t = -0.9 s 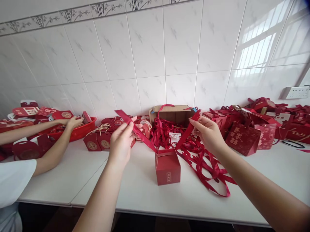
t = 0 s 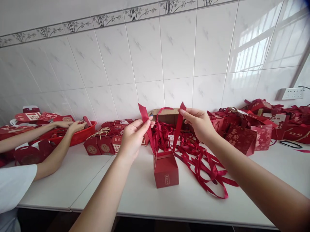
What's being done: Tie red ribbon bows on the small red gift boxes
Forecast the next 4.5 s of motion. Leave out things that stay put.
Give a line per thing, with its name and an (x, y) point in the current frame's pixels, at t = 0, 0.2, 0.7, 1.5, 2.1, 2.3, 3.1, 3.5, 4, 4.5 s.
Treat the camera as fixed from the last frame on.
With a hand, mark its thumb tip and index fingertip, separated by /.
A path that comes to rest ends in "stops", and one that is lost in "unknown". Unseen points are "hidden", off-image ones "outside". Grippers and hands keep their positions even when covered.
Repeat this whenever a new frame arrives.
red satin ribbon: (165, 153) (164, 152) (163, 128) (161, 131) (164, 132) (164, 131) (158, 130) (165, 158) stops
left hand: (151, 121)/(152, 117) (151, 119)/(153, 116) (167, 125)/(159, 127) (157, 126)/(156, 122) (168, 135)/(166, 128) (166, 131)/(167, 133) (157, 141)/(151, 126) (126, 182)/(125, 174) (159, 160)/(154, 158) (158, 158)/(151, 168)
right hand: (180, 111)/(178, 113) (180, 110)/(177, 114) (167, 125)/(160, 123) (169, 129)/(160, 132) (172, 125)/(166, 125) (171, 124)/(165, 125) (177, 125)/(175, 125) (203, 156)/(205, 161) (172, 156)/(176, 160) (174, 157)/(187, 159)

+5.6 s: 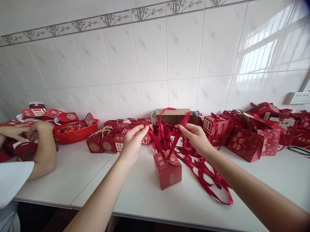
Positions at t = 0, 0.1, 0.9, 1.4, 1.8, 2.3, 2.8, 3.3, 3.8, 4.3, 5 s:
small red gift box with pale lettering: (168, 170) (169, 171) (171, 173) (173, 173) (174, 172) (176, 178) (179, 178) (178, 179) (178, 179) stops
red satin ribbon: (166, 158) (167, 158) (170, 162) (172, 161) (173, 163) (175, 168) (181, 167) (180, 157) (178, 157) (174, 162) (171, 162)
left hand: (150, 127)/(149, 128) (156, 122)/(156, 123) (145, 142)/(141, 148) (167, 158)/(160, 163) (169, 162)/(156, 167) (168, 165)/(162, 163) (176, 174)/(176, 174) (172, 159)/(174, 154) (174, 153)/(170, 149) (165, 159)/(160, 159) (164, 176)/(155, 180)
right hand: (179, 126)/(176, 127) (175, 122)/(172, 124) (196, 138)/(200, 147) (177, 161)/(183, 165) (183, 163)/(192, 168) (189, 167)/(191, 166) (188, 162)/(198, 173) (188, 155)/(187, 160) (180, 160)/(175, 158) (176, 162)/(177, 168) (173, 162)/(174, 168)

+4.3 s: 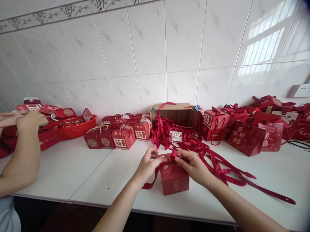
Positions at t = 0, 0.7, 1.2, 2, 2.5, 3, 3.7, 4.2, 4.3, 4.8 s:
small red gift box with pale lettering: (174, 175) (175, 176) (177, 177) (174, 176) (172, 178) (172, 179) (171, 181) (169, 183) (170, 185) (172, 187)
red satin ribbon: (172, 157) (170, 157) (169, 156) (170, 157) (170, 158) (168, 160) (170, 160) (172, 159) (171, 161) (172, 165)
left hand: (163, 154)/(158, 155) (161, 171)/(153, 176) (172, 146)/(172, 158) (168, 158)/(167, 160) (170, 162)/(169, 160) (170, 162)/(168, 162) (170, 160)/(171, 159) (167, 166)/(168, 163) (166, 165)/(168, 164) (167, 166)/(170, 166)
right hand: (174, 157)/(175, 163) (172, 158)/(172, 163) (172, 163)/(168, 165) (172, 158)/(176, 169) (171, 159)/(174, 161) (172, 160)/(171, 160) (170, 165)/(171, 172) (172, 164)/(170, 170) (175, 168)/(170, 166) (177, 163)/(172, 157)

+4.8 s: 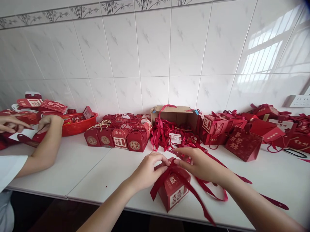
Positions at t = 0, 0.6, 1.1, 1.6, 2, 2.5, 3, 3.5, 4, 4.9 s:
red satin ribbon: (171, 166) (168, 167) (169, 169) (170, 168) (172, 169) (176, 169) (177, 170) (177, 169) (175, 172) (175, 171)
left hand: (167, 166)/(170, 167) (162, 160)/(166, 162) (166, 167)/(169, 168) (170, 167)/(164, 168) (174, 167)/(163, 167) (176, 168)/(173, 169) (180, 176)/(174, 168) (177, 173)/(172, 172) (177, 176)/(170, 173) (175, 170)/(170, 173)
right hand: (177, 163)/(172, 158) (181, 173)/(164, 177) (179, 174)/(161, 179) (179, 176)/(164, 184) (177, 179)/(165, 185) (181, 168)/(181, 165) (183, 167)/(183, 159) (182, 165)/(184, 160) (185, 164)/(191, 160) (183, 164)/(191, 169)

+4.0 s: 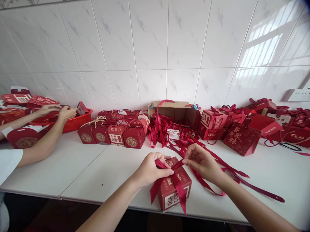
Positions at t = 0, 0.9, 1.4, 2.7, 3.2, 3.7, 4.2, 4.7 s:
dark red gift box with cord handle: (134, 137) (134, 137) (134, 137) (134, 137) (135, 137) (164, 153) (165, 152) (166, 148)
red satin ribbon: hidden hidden hidden hidden hidden hidden (179, 129) (208, 117)
left hand: (175, 174)/(167, 170) (172, 168)/(167, 171) (170, 164)/(165, 166) (145, 168)/(145, 156) (138, 140)/(134, 134) (153, 160)/(152, 164) (167, 147)/(163, 149) (164, 145)/(168, 146)
right hand: (183, 161)/(189, 157) (181, 161)/(190, 166) (191, 164)/(184, 163) unknown

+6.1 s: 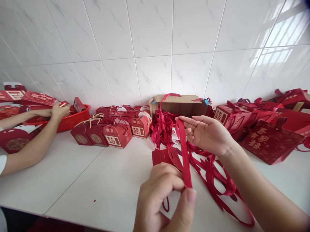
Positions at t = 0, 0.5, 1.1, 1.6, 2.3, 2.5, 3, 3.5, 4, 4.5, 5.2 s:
dark red gift box with cord handle: (167, 164) (167, 164) (167, 164) (171, 169) (172, 170) (173, 169) (174, 171) (175, 176) (171, 174) (172, 177) (180, 177)
red satin ribbon: (184, 150) (203, 153) (203, 143) (193, 154) (191, 155) (191, 155) (191, 159) (189, 166) (209, 143) (190, 179) (197, 185)
right hand: (193, 118)/(180, 117) (194, 117)/(183, 115) (204, 110)/(194, 108) (188, 136)/(190, 148) (180, 145)/(183, 157) (178, 145)/(181, 157) (176, 150)/(175, 157) (171, 157)/(170, 160) (243, 108)/(238, 113) (166, 152)/(170, 159) (165, 159)/(167, 165)

